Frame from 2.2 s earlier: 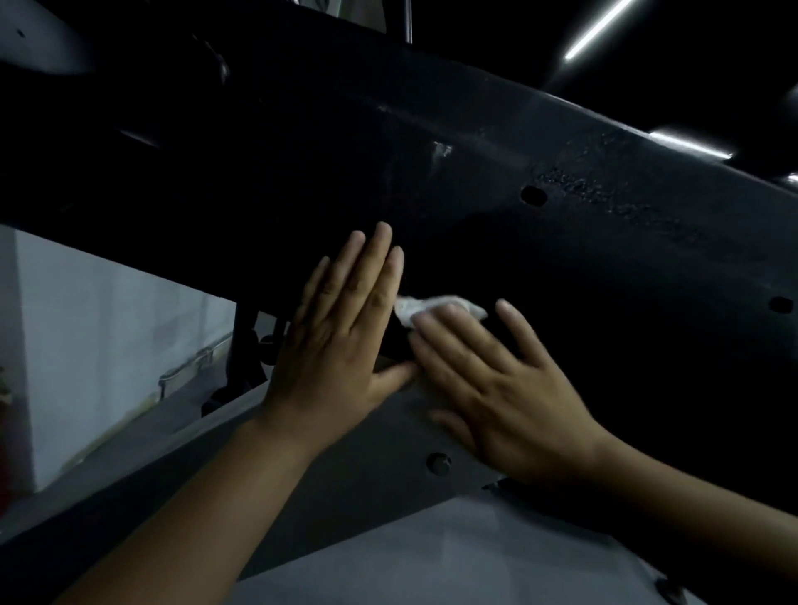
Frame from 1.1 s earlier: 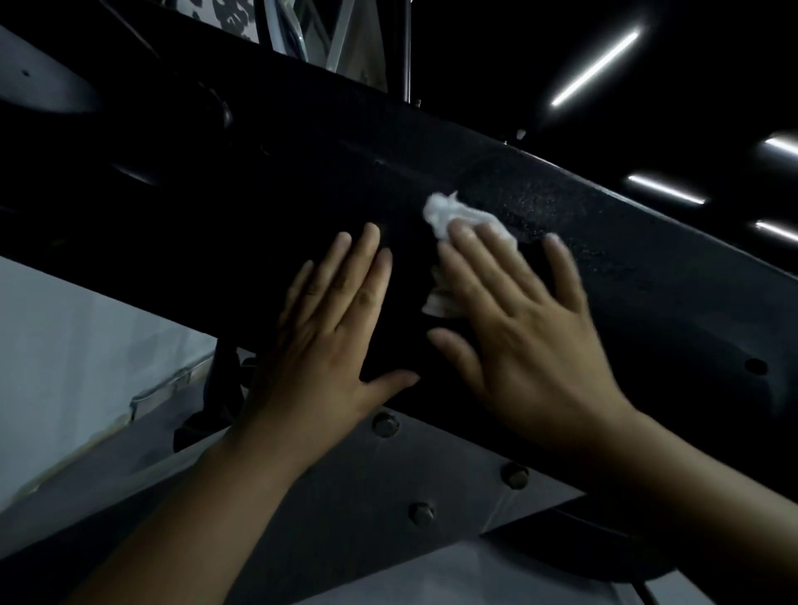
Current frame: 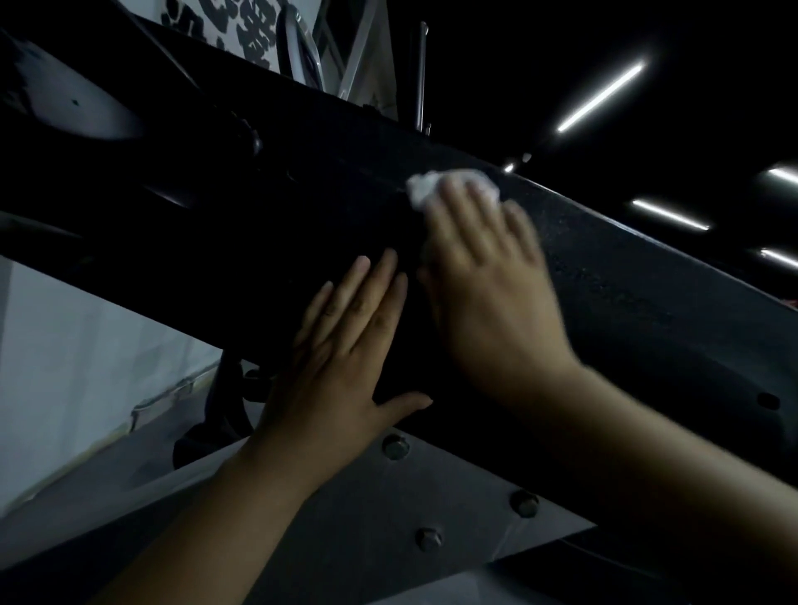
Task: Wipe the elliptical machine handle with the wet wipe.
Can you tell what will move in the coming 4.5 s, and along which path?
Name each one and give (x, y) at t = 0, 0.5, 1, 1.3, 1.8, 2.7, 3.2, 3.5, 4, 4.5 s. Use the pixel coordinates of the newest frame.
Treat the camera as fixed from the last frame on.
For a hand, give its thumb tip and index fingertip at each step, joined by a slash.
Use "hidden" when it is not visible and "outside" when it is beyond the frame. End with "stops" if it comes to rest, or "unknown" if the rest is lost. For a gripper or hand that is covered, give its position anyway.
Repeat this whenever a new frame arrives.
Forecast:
white wet wipe: (451, 192) (426, 244) (445, 162) (405, 214) (397, 218) (305, 323) (326, 192) (302, 173) (276, 95) (311, 150)
left hand: (430, 388)/(394, 270) (410, 375)/(353, 253) (379, 369)/(321, 247) (370, 369)/(309, 249) (341, 369)/(288, 262) (297, 371)/(237, 286) (301, 361)/(230, 268) (304, 343)/(236, 245) (308, 327)/(237, 231) (308, 325)/(236, 228)
right hand: (437, 264)/(436, 196) (412, 329)/(419, 251) (411, 240)/(440, 171) (395, 294)/(404, 212) (360, 300)/(384, 217) (314, 399)/(309, 323) (296, 263)/(319, 185) (289, 243)/(301, 170) (254, 159)/(269, 87) (278, 234)/(312, 153)

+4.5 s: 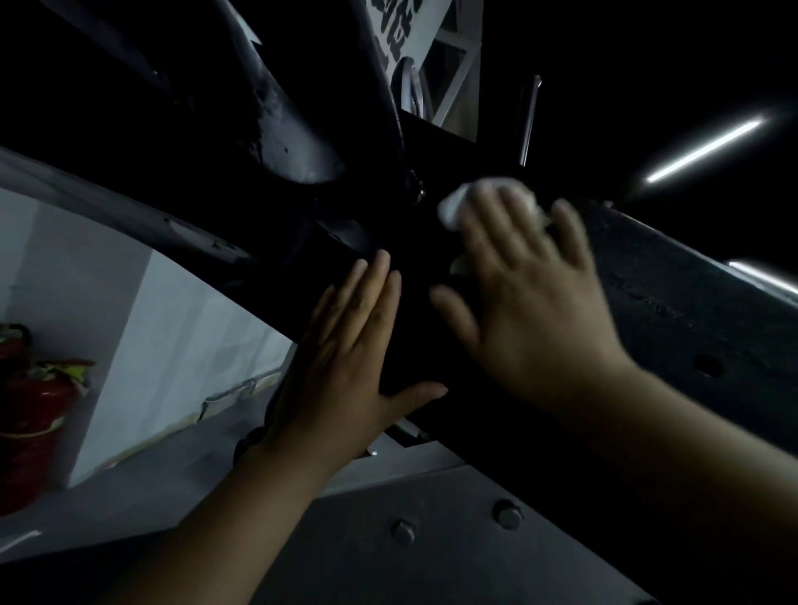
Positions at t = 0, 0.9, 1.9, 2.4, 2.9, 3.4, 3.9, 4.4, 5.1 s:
white wet wipe: (480, 205) (456, 289) (664, 471) (672, 599) outside outside outside outside outside
left hand: (445, 371)/(388, 267) (429, 404)/(374, 298) (537, 514)/(547, 411) outside/(620, 512) outside outside outside outside outside
right hand: (439, 281)/(472, 204) (451, 356)/(457, 279) (628, 540)/(656, 460) outside/(673, 587) outside outside outside outside outside

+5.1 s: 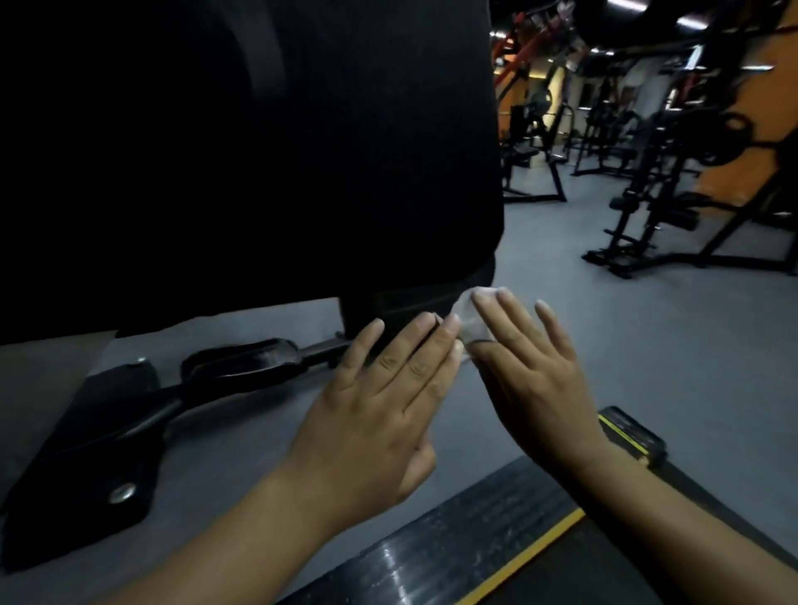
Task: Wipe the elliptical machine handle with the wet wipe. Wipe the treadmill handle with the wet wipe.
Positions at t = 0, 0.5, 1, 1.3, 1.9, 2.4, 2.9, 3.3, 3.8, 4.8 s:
white wet wipe: (474, 314) (797, 343) hidden hidden outside outside outside (683, 112) (534, 112) (443, 77)
left hand: (416, 425)/(445, 337) (712, 364)/(711, 246) unknown
right hand: (483, 354)/(473, 351) outside unknown

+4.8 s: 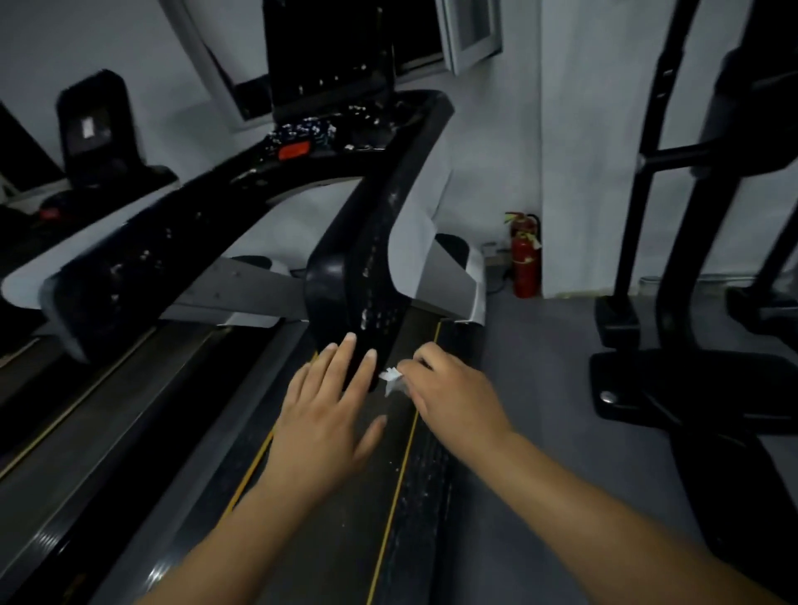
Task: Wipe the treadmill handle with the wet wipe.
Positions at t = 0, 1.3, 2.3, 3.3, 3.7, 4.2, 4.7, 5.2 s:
white wet wipe: (394, 380) (380, 340) (366, 340) (374, 332) (361, 310) (378, 300) (367, 308) (390, 314)
left hand: (381, 419)/(366, 357) (339, 346)/(368, 282) (346, 343)/(366, 282) (346, 336)/(374, 264) (348, 335)/(372, 255) (349, 333)/(373, 255) (353, 322)/(375, 247) (358, 314)/(368, 293)
right hand: (411, 386)/(409, 378) (354, 357)/(375, 336) (332, 361)/(369, 334) (344, 352)/(370, 330) (336, 325)/(361, 302) (358, 298)/(388, 288) (348, 317)/(370, 299) (375, 310)/(392, 302)

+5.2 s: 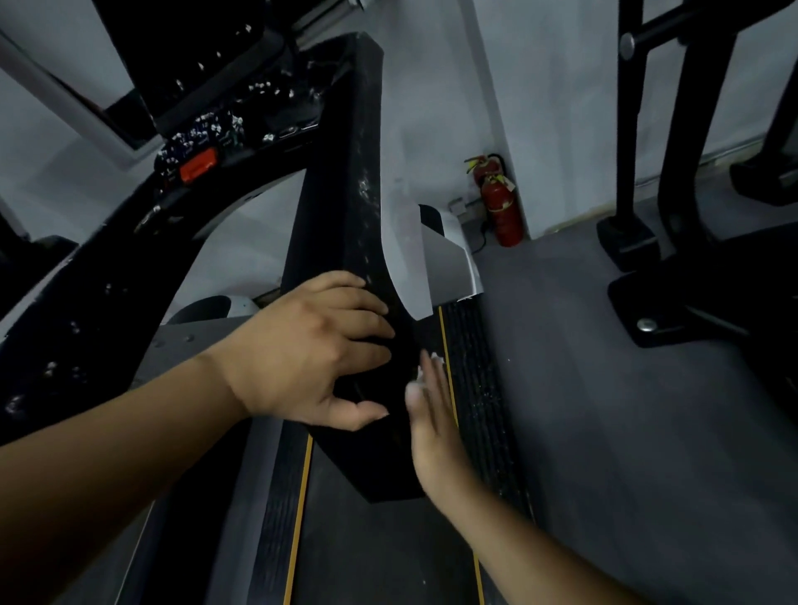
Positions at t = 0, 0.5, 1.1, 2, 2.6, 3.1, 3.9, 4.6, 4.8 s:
white wet wipe: (429, 367) (429, 337) (424, 358) (418, 370) (422, 391) (391, 395) (388, 304) (355, 302) (359, 286)
left hand: (390, 404)/(388, 354) (391, 389)/(389, 347) (391, 387)/(389, 345) (395, 388)/(388, 347) (394, 386)/(386, 346) (393, 383)/(396, 324) (374, 378)/(330, 227) (365, 402)/(332, 232) (364, 399)/(332, 232)
right hand: (409, 376)/(419, 342) (426, 338)/(428, 322) (427, 368)/(427, 334) (405, 400)/(415, 356) (403, 419)/(420, 364) (370, 457)/(387, 371) (369, 321)/(376, 276) (371, 323)/(350, 276) (373, 307)/(347, 282)

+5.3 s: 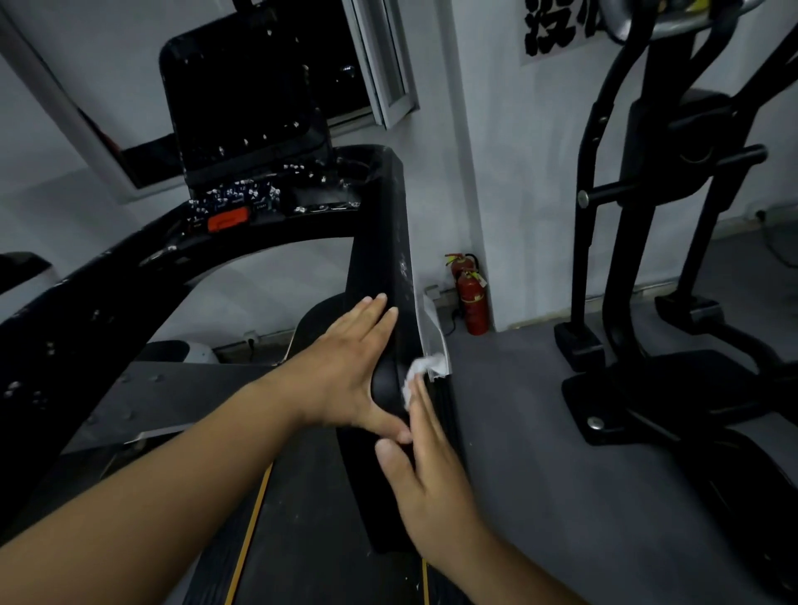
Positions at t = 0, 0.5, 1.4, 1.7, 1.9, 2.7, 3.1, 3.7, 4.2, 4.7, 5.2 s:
white wet wipe: (421, 377) (415, 309) (409, 256) (408, 244) (406, 239) (400, 219) (401, 200) (398, 190) (400, 189) (406, 220) (401, 184)
left hand: (415, 434)/(397, 298) (409, 367)/(397, 292) (426, 272)/(393, 238) (430, 254)/(393, 227) (430, 249)/(395, 221) (420, 220)/(394, 199) (420, 203)/(396, 188) (419, 188)/(393, 178) (404, 181)/(389, 181) stops
right hand: (379, 441)/(411, 368) (416, 328)/(402, 308) (412, 273)/(406, 250) (411, 261)/(406, 239) (412, 262)/(404, 238) (404, 229)/(399, 214) (399, 204)/(400, 193) (402, 195)/(394, 186) (401, 210)/(393, 191) (408, 243)/(399, 219) (404, 194)/(396, 186)

